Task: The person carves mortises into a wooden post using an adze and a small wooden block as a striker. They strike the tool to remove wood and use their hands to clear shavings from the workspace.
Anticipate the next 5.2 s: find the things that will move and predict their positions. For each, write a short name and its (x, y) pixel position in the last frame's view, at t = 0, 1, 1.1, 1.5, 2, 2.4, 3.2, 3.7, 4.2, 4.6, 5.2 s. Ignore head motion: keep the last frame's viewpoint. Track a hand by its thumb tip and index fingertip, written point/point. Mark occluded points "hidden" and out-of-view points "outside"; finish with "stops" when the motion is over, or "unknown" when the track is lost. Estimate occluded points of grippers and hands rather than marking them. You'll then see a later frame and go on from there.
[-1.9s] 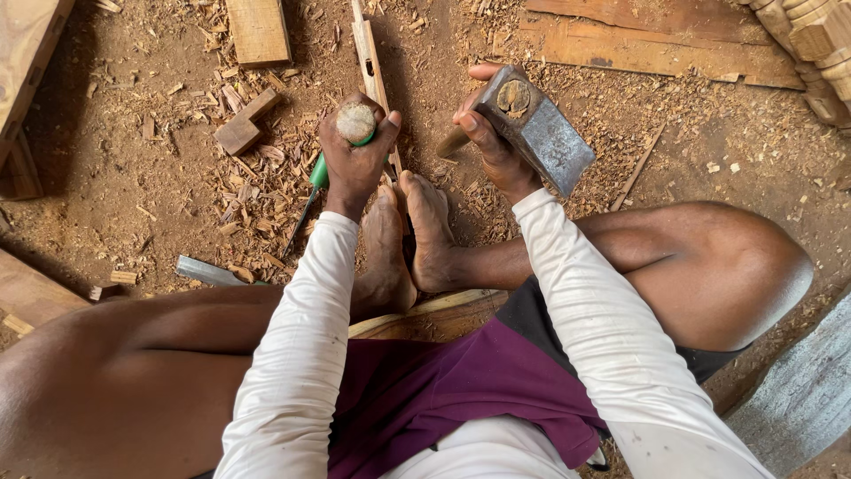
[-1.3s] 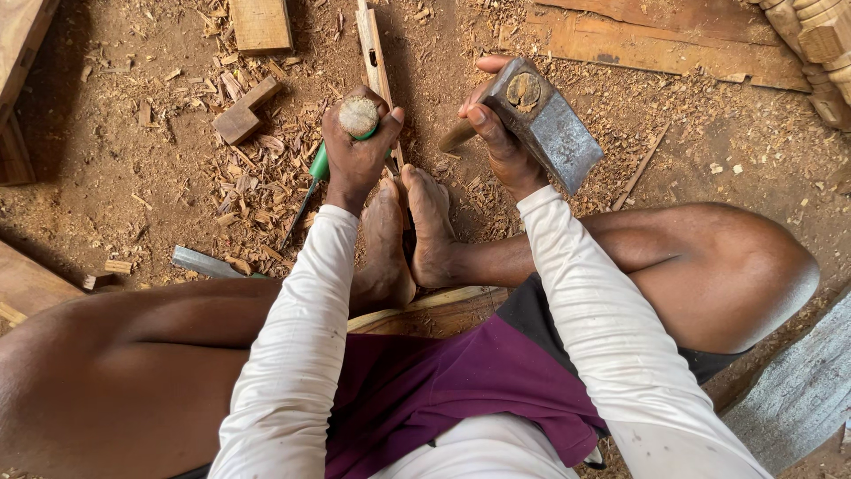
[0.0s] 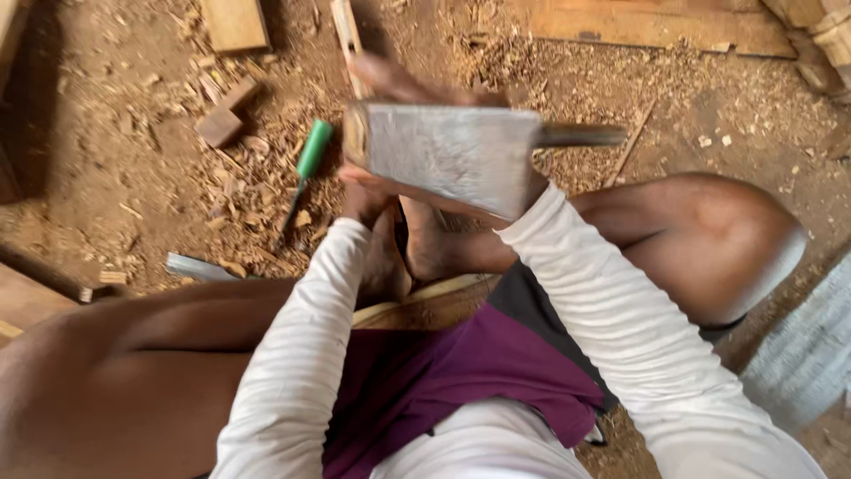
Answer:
steel adze with wooden handle: (449, 153) (498, 131) (444, 123) (465, 152) (428, 132) (475, 145) (477, 148) (459, 166) (452, 148) (485, 145) (503, 130)
large green-handled chisel: (356, 136) (362, 139) (363, 140) (366, 142) (367, 144) (368, 146) (380, 142) (354, 127) (377, 141) (373, 141) (394, 116)
left hand: (397, 160)/(383, 144) (416, 165)/(413, 142) (416, 171)/(410, 151) (398, 133)/(397, 120) (411, 153)/(399, 135) (393, 146)/(382, 120) (405, 165)/(384, 120) (378, 127)/(373, 121) (402, 136)/(385, 113) (402, 149)/(374, 114) (424, 116)/(413, 103)
right hand: (394, 187)/(410, 130) (382, 177)/(396, 46) (386, 189)/(394, 97) (381, 190)/(387, 92) (373, 176)/(389, 103) (372, 189)/(391, 80) (387, 182)/(405, 82) (386, 201)/(388, 118) (379, 185)/(391, 118) (384, 176)/(401, 79) (425, 135)/(457, 57)

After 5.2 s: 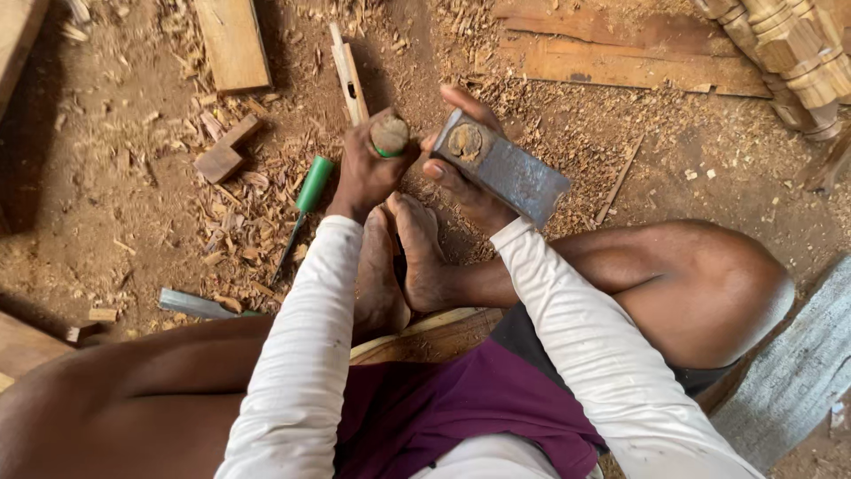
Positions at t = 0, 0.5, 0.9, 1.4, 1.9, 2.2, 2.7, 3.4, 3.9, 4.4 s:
steel adze with wooden handle: (499, 165) (509, 165) (511, 162) (499, 149) (511, 153) (510, 154) (510, 161) (439, 202) (482, 195) (523, 159)
large green-handled chisel: (387, 142) (367, 88) (348, 94) (333, 54) (352, 94) (363, 119) (351, 150) (372, 170) (389, 216) (355, 111)
left hand: (417, 142)/(407, 128) (393, 92)/(388, 94) (378, 79)/(372, 98) (317, 38)/(351, 77) (402, 80)/(380, 72) (389, 117)/(382, 108) (396, 143)/(378, 144) (408, 199)/(383, 149) (402, 199)/(386, 179) (369, 70)/(351, 59)
right hand: (421, 171)/(451, 92) (438, 168)/(463, 94) (439, 153)/(452, 108) (429, 155)/(462, 79) (438, 152)/(460, 77) (440, 153)/(457, 80) (438, 162)/(456, 90) (384, 227)/(390, 133) (391, 221)/(401, 136) (455, 152)/(471, 87)

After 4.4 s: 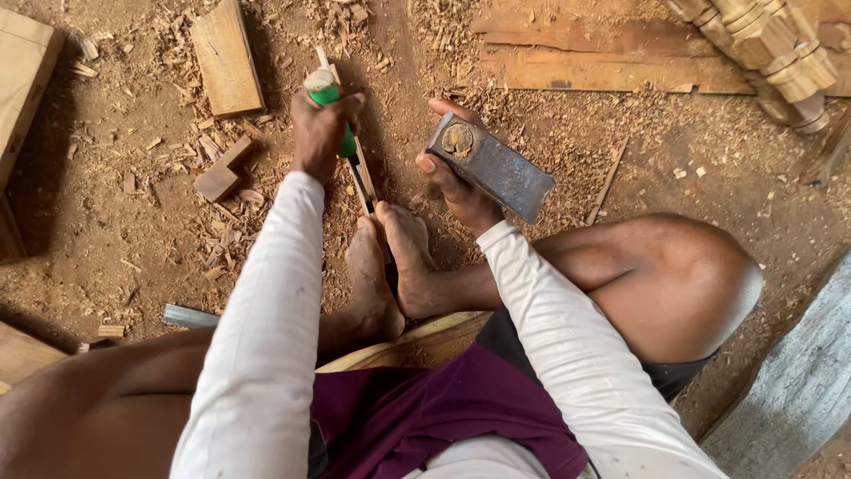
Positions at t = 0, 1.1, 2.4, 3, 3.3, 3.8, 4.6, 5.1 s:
steel adze with wooden handle: (489, 164) (456, 203) (454, 181) (464, 148) (465, 131) (473, 137) (486, 159) (502, 160)
large green-handled chisel: (342, 133) (344, 186) (347, 176) (343, 125) (341, 112) (322, 49) (345, 141) (337, 175)
left hand: (353, 95)/(337, 86) (381, 179)/(359, 152) (363, 157)/(349, 151) (349, 80)/(349, 79) (348, 98)/(357, 115) (346, 40)/(326, 22) (363, 155)/(351, 120) (379, 167)/(363, 167)
right hand: (423, 159)/(438, 102) (374, 210)/(398, 124) (373, 200)/(386, 126) (396, 165)/(424, 89) (396, 142)/(429, 79) (404, 146)/(434, 76) (427, 158)/(442, 94) (447, 146)/(452, 101)

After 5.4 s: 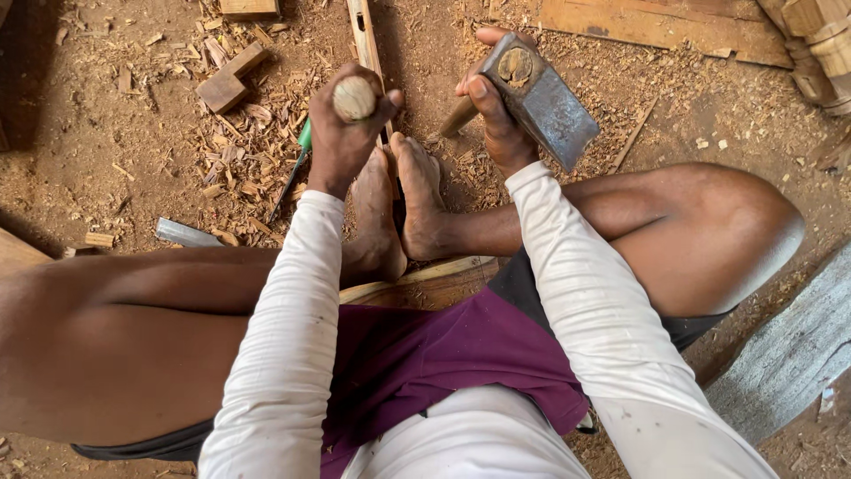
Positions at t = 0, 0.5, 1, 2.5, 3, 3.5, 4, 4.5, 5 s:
steel adze with wooden handle: (537, 100) (535, 94) (530, 96) (485, 135) (487, 113) (487, 93) stops
large green-handled chisel: (355, 101) (352, 90) (352, 89) (364, 117) (377, 34) (390, 72) (385, 60) (382, 48) (378, 36)
left hand: (406, 99)/(391, 96) (394, 86)/(376, 77) (385, 92)/(380, 86) (393, 119)/(388, 98) (400, 37)/(398, 25) (414, 86)/(397, 60) (402, 41)/(393, 34) (400, 36)/(400, 46) (398, 73)/(394, 58)
right hand: (475, 80)/(487, 34) (472, 83)/(486, 36) (463, 85)/(458, 81) (390, 156)/(410, 75) (437, 114)/(451, 116) (373, 46)/outside (336, 8)/(346, 21) outside/(356, 20) outside

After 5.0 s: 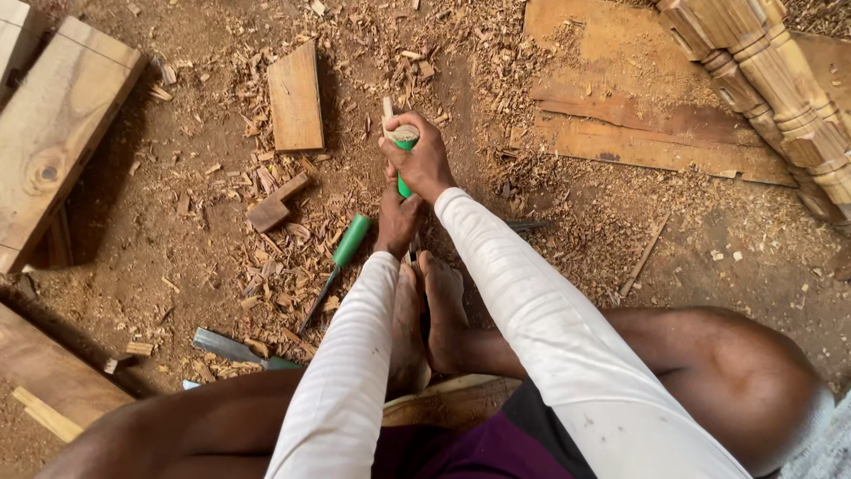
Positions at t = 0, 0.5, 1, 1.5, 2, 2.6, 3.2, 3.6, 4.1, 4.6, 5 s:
large green-handled chisel: (404, 166) (416, 167) (415, 203) (426, 230) (406, 189) (411, 156) (459, 170) (471, 161) (467, 161) (340, 144) (366, 232)
left hand: (421, 193)/(417, 177) (436, 199)/(431, 179) (436, 218)/(430, 196) (441, 240)/(442, 214) (425, 221)/(429, 212) (435, 211)/(437, 197) (402, 207)/(397, 185) (336, 168)/(334, 165) (407, 190)/(402, 167) (389, 166)/(392, 179) (372, 192)/(366, 163)
right hand: (377, 139)/(385, 126) (382, 166)/(410, 103) (381, 208)/(421, 171) (391, 231)/(432, 215) (379, 183)/(402, 169) (378, 112)/(387, 119) (423, 159)/(440, 158) (449, 147)/(463, 146) (446, 142)/(457, 143) (399, 243)/(401, 204) (429, 271)/(424, 251)

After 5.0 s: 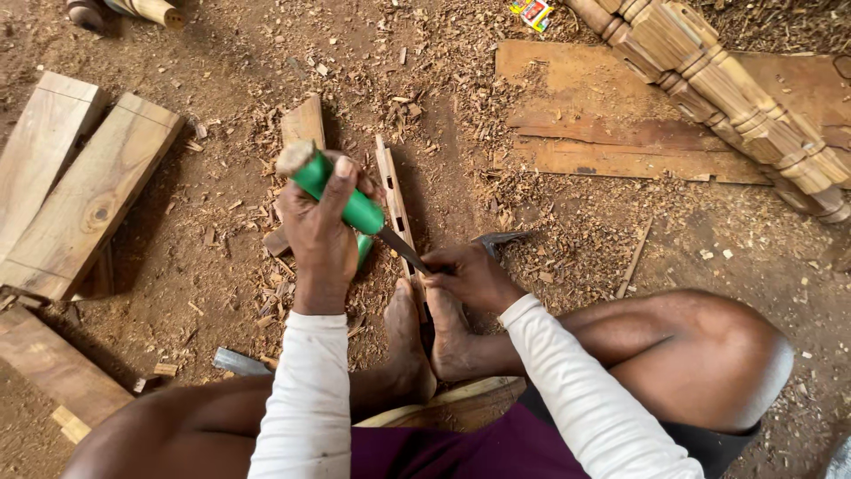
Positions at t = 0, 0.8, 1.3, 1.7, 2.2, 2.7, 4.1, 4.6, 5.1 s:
steel adze with wooden handle: (495, 243) (495, 247) (487, 226) (538, 194) (470, 214) (510, 234) (481, 204) (496, 257) (496, 257)
large green-handled chisel: (356, 210) (378, 246) (384, 246) (388, 249) (395, 246) (402, 244) (244, 123) (267, 195) (278, 185)
left hand: (358, 176)/(355, 157) (411, 229)/(400, 235) (415, 232)/(407, 241) (420, 236)/(411, 244) (428, 241)/(429, 246) (432, 258)/(402, 226) (277, 138)/(242, 149) (290, 224)/(269, 203) (312, 215)/(296, 197)
right hand: (431, 274)/(426, 256) (483, 274)/(504, 266) (476, 254)/(484, 260) (460, 255)/(492, 167) (408, 261)/(415, 190) (427, 277)/(444, 219) (472, 219)/(481, 216) (372, 107)/(368, 100) (360, 128)/(356, 120)

